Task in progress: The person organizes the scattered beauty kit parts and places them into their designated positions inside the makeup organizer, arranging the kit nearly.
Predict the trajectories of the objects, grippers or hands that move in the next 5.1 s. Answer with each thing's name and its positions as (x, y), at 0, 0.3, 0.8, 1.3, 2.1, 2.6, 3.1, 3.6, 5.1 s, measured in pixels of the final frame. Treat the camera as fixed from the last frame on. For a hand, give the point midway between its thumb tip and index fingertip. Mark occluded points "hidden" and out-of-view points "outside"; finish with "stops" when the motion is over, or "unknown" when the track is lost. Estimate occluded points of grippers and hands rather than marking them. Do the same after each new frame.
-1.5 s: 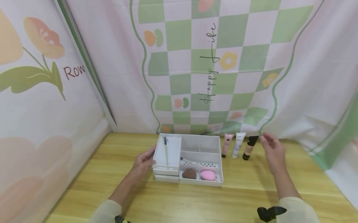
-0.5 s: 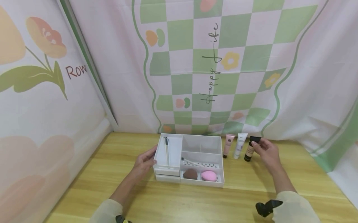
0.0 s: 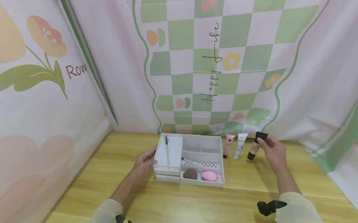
black and beige foundation tube: (256, 146) (258, 142) (255, 137) (248, 136) (225, 138) (211, 137) (198, 137) (193, 144) (192, 146)
right hand: (266, 138) (267, 134) (265, 128) (257, 126) (232, 129) (219, 128) (206, 130) (201, 136) (200, 140)

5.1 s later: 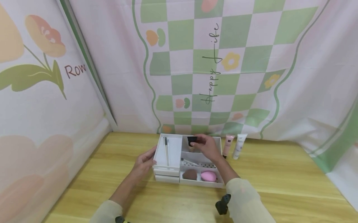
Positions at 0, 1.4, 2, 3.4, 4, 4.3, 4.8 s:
right hand: (200, 141) (229, 125) (249, 126) (248, 137) stops

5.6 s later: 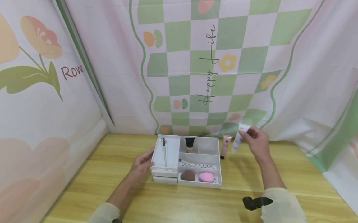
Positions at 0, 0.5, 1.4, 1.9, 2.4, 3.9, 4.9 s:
white cosmetic tube: (239, 137) (239, 133) (227, 132) (220, 132) (214, 136) (204, 144) (203, 147)
right hand: (248, 130) (249, 125) (234, 123) (227, 125) (221, 128) (211, 139) (209, 143)

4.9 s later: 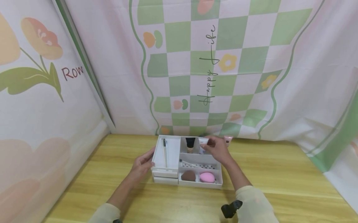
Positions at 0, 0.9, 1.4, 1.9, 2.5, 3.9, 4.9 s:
pink tube with black cap: (228, 141) (228, 141) (228, 141) (228, 141) (228, 141) (226, 148) (226, 148)
right hand: (209, 143) (210, 141) (214, 138) (222, 133) (239, 130) (235, 141) (237, 140)

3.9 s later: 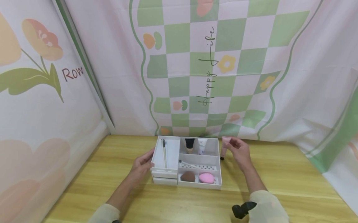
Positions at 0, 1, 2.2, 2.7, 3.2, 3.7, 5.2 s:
pink tube with black cap: (224, 148) (225, 148) (223, 136) (214, 140) (212, 145) (213, 147) (214, 148)
right hand: (234, 141) (236, 141) (235, 127) (225, 132) (222, 138) (222, 141) (222, 144)

